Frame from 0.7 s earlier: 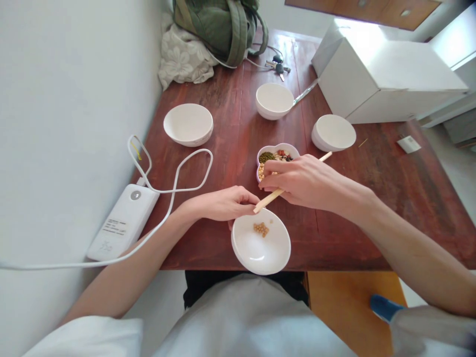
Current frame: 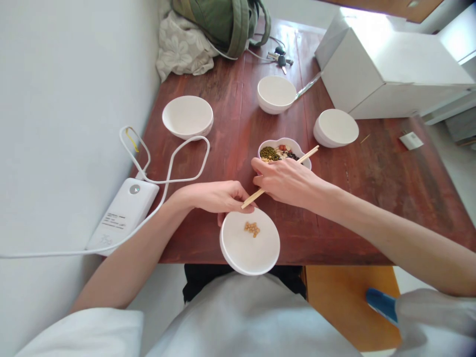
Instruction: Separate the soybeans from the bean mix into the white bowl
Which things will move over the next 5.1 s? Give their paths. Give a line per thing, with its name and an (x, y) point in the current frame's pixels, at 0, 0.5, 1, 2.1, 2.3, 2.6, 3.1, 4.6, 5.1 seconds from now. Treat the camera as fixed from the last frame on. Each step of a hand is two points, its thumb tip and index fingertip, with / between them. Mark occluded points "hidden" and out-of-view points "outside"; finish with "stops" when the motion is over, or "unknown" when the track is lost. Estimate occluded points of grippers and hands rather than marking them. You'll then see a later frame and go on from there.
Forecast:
white bowl with soybeans: (250, 240) (243, 243) (261, 225) (250, 236) (251, 235) (254, 230) (268, 215) (274, 213) (274, 213)
flower-shaped purple scoop of mixed beans: (282, 156) (282, 156) (282, 156) (282, 156) (282, 156) (282, 156) (282, 156) (291, 176) (280, 162)
pair of wooden chopsticks: (280, 177) (282, 174) (308, 197) (318, 216) (308, 213) (318, 212) (337, 188) (365, 157) (350, 140)
left hand: (259, 214)/(248, 224) (250, 221)/(250, 228) (264, 202)/(268, 204) (263, 209)/(271, 208) (264, 208)/(271, 207) (263, 203)/(271, 201) (269, 190)/(273, 186) (269, 190)/(267, 190) (242, 148)/(256, 162)
right hand: (268, 182)/(268, 185) (265, 181)/(268, 187) (276, 194)/(273, 187) (291, 209)/(284, 200) (291, 207)/(283, 208) (300, 204)/(294, 206) (308, 184)/(305, 168) (330, 164)/(336, 173) (316, 147)/(324, 161)

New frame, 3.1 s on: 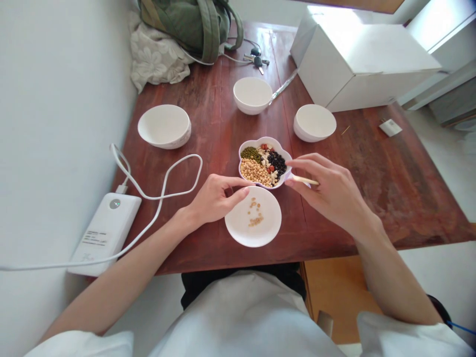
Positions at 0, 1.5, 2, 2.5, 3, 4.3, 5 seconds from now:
flower-shaped purple scoop of mixed beans: (264, 164) (266, 177) (255, 163) (247, 164) (242, 157) (232, 153) (248, 162)
pair of wooden chopsticks: (314, 183) (334, 150) (317, 136) (308, 130) (312, 194) (320, 133) (319, 146)
empty white bowl: (315, 123) (315, 123) (315, 123) (315, 123) (315, 123) (312, 120) (303, 128)
left hand: (250, 192)/(256, 187) (250, 191)/(249, 192) (216, 154)/(234, 166) (218, 153)/(233, 150) (214, 150)/(225, 152) (199, 148)/(211, 148) (216, 157)/(228, 152)
right hand: (286, 182)/(283, 167) (301, 161)/(311, 169) (286, 146)/(299, 158) (277, 134)/(285, 150) (304, 192)/(296, 192) (307, 138)/(308, 140) unknown

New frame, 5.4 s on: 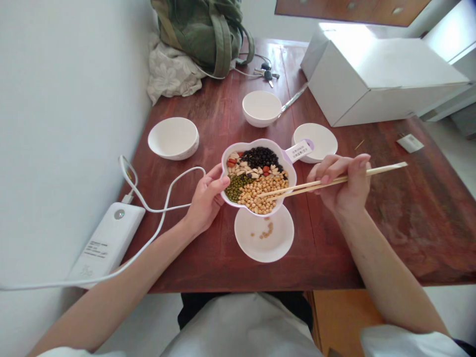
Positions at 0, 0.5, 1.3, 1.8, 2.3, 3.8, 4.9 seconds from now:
flower-shaped purple scoop of mixed beans: (257, 178) (226, 153) (220, 167) (220, 160) (243, 168) (253, 187) (254, 188)
pair of wooden chopsticks: (332, 180) (326, 169) (298, 201) (293, 203) (304, 198) (326, 200) (323, 202)
left hand: (232, 176)/(238, 163) (200, 158)/(207, 147) (192, 161)/(192, 156) (190, 157)/(191, 138) (215, 167)/(226, 166) (226, 178)/(236, 174) (228, 181)/(236, 176)
right hand: (370, 150)/(329, 181) (363, 136)/(336, 167) (290, 205)/(286, 218) (291, 205)/(275, 218) (320, 176)/(290, 204) (364, 179)/(304, 202) (341, 182)/(304, 205)

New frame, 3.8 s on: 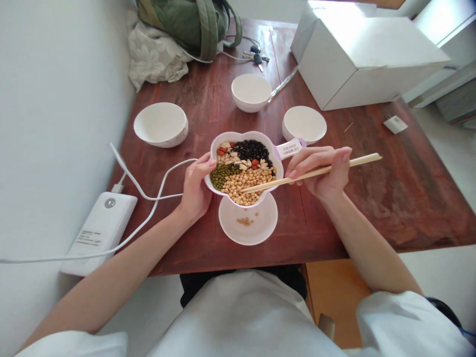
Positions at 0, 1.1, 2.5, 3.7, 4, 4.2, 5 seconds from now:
pair of wooden chopsticks: (312, 174) (310, 175) (306, 178) (304, 180) (304, 175) (304, 177) (304, 180)
right hand: (346, 148)/(293, 178) (326, 154)/(293, 180) (328, 152)/(294, 181) (335, 146)/(299, 182) (336, 147)/(298, 176) (332, 152)/(294, 178) (338, 147)/(299, 181)

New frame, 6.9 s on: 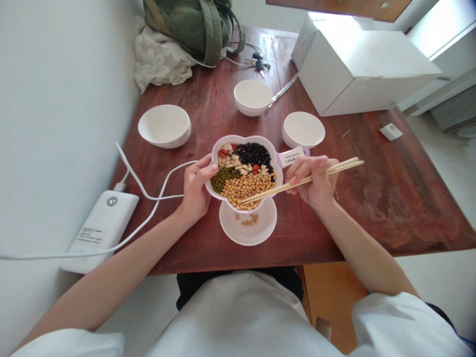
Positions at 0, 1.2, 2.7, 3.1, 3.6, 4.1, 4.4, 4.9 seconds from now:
right hand: (324, 157)/(292, 185) (328, 157)/(293, 184) (341, 158)/(301, 187) (327, 169)/(291, 192) (325, 166)/(291, 192) (339, 163)/(299, 186) (327, 168)/(293, 190) (332, 169)/(296, 194)

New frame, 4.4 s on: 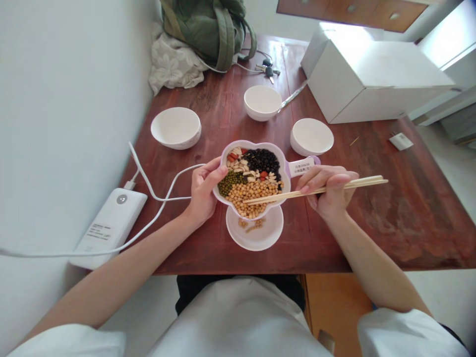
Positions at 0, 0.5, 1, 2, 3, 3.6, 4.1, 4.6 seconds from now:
right hand: (340, 176)/(302, 196) (345, 178)/(306, 200) (344, 178)/(304, 196) (344, 175)/(303, 197) (355, 167)/(308, 196) (351, 168)/(306, 194) stops

